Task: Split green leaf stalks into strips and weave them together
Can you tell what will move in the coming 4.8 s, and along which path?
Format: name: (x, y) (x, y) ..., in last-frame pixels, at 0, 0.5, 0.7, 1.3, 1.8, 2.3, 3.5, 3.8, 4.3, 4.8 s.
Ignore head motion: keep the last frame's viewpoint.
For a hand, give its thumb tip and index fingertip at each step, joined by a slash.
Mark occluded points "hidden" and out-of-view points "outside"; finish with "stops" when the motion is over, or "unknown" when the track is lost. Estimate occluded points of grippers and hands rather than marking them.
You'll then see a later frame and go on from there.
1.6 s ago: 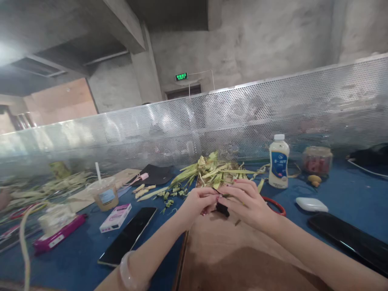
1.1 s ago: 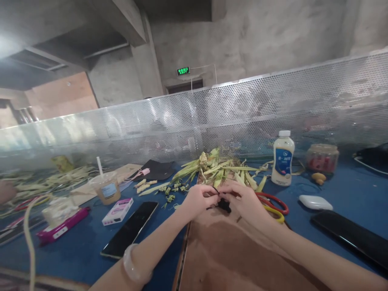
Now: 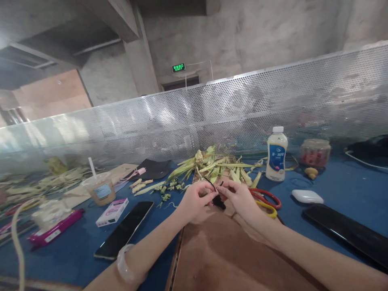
thin black tie: (212, 184) (210, 195) (208, 194) (213, 189) (214, 188) hidden hidden hidden hidden hidden
left hand: (217, 194)/(215, 195) (215, 192)/(216, 192) (216, 189)/(214, 190) (212, 187)/(213, 189) (215, 191)/(213, 191) stops
right hand: (218, 187)/(219, 193) (220, 186)/(220, 192) (221, 187)/(220, 190) (218, 189)/(216, 186) (219, 190)/(215, 184) (220, 192)/(215, 191) (217, 198)/(216, 197) (216, 198)/(213, 199) (215, 196)/(218, 199) (216, 196)/(212, 189)

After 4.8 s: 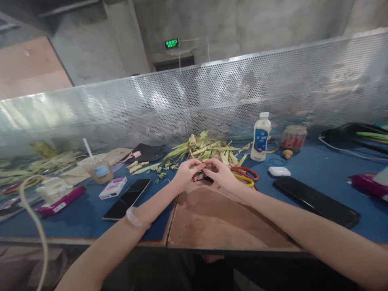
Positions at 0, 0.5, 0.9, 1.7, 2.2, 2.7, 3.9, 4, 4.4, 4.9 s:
bunch of green leaf strips: (199, 172) (201, 170) hidden hidden (202, 164) (199, 161) (202, 154) (203, 154) (203, 158) (201, 157)
left hand: (205, 165)/(204, 169) (204, 165)/(204, 167) (204, 164)/(204, 166) (202, 161)/(200, 163) (197, 158)/(195, 160) (192, 156)/(189, 160) (197, 159)/(195, 160) (195, 158)/(199, 161) (202, 162)/(202, 168) (198, 161)/(198, 169)
right hand: (204, 170)/(202, 165) (206, 169)/(201, 169) (206, 166)/(204, 166) (208, 165)/(209, 167) (205, 172)/(205, 173) (206, 170)/(208, 174) (203, 171)/(202, 175) (205, 170)/(203, 175) (207, 166)/(206, 172) (206, 168)/(203, 175)

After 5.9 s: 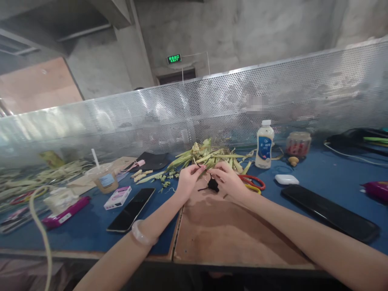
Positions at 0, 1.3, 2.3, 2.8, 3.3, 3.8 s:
bunch of green leaf strips: (207, 164) (201, 198) (212, 211) (216, 211) stops
thin black tie: (206, 170) (210, 160) (211, 170) stops
left hand: (205, 169)/(206, 170) (206, 167)/(207, 167) (210, 170)/(209, 171) (213, 173)/(214, 173) (210, 172)/(211, 171) (209, 172)/(209, 170)
right hand: (216, 176)/(207, 174) (214, 165)/(211, 172) (213, 168)/(217, 177) (213, 171)/(217, 179) (213, 171)/(213, 170) (214, 170)/(213, 170)

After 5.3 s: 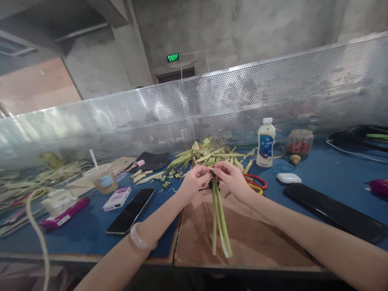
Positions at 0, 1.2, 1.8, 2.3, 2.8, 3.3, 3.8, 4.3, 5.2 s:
bunch of green leaf strips: (219, 213) (222, 221) (223, 214) (203, 208) (202, 204) (220, 199) (215, 194) stops
thin black tie: (212, 171) hidden (212, 170) (210, 170) (209, 168) (208, 165) stops
left hand: (212, 175)/(212, 173) (208, 182)/(211, 176) (209, 176)/(213, 175) (206, 177)/(211, 174) (202, 169)/(200, 168) (200, 163)/(197, 164) (199, 163)/(198, 164) (200, 164)/(198, 167) (199, 162)/(196, 163)
right hand: (214, 170)/(213, 170) (211, 173)/(212, 173) (215, 169)/(217, 172) (217, 167)/(217, 170) (219, 167)/(222, 168) (221, 165)/(225, 166) (223, 164)/(226, 165) (223, 162)/(219, 162) (218, 164)/(217, 170)

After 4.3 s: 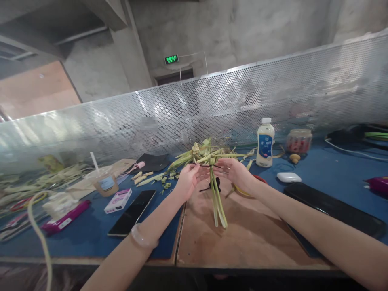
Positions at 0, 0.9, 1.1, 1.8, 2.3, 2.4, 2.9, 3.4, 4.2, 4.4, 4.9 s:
bunch of green leaf strips: (216, 196) (216, 197) (215, 196) (208, 165) (207, 164) (208, 166) (209, 194) (211, 198) stops
thin black tie: (209, 166) (211, 165) (210, 165) (202, 157) (203, 171) (205, 172) hidden hidden hidden hidden hidden
left hand: (201, 164)/(198, 168) (199, 162)/(197, 164) (198, 162)/(195, 164) (194, 157)/(196, 159) (201, 165)/(200, 166) (202, 167)/(202, 169) (211, 187)/(210, 187) (213, 188)/(210, 187) (213, 192)/(213, 191) (213, 192)/(214, 189) (216, 198)/(215, 192)
right hand: (223, 162)/(220, 162) (218, 164)/(217, 170) (218, 164)/(218, 173) (218, 161)/(214, 161) (217, 178)/(209, 182) (217, 181)/(210, 186) (215, 200)/(214, 207) (215, 195)/(212, 198) (214, 191)/(215, 192) stops

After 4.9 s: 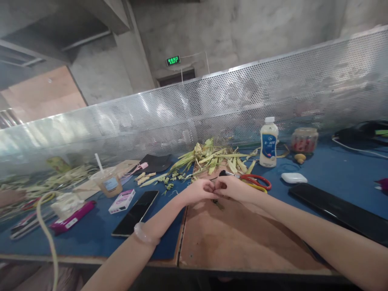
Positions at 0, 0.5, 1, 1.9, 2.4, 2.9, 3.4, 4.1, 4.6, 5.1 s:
left hand: (218, 199)/(217, 193) (218, 197)/(218, 195) (219, 193)/(218, 194) (215, 195)/(216, 194) (215, 195)/(216, 194) (216, 196)/(217, 195) (216, 200)/(219, 197) (217, 198)/(219, 196) (216, 200)/(218, 197) (216, 204)/(216, 202)
right hand: (218, 193)/(219, 192) (217, 192)/(217, 192) (222, 199)/(219, 199) (214, 201)/(217, 198) (215, 198)/(220, 202) (217, 200)/(217, 194) (214, 200)/(217, 201) (214, 204)/(213, 202) (219, 200)/(218, 201) (225, 197)/(226, 200)

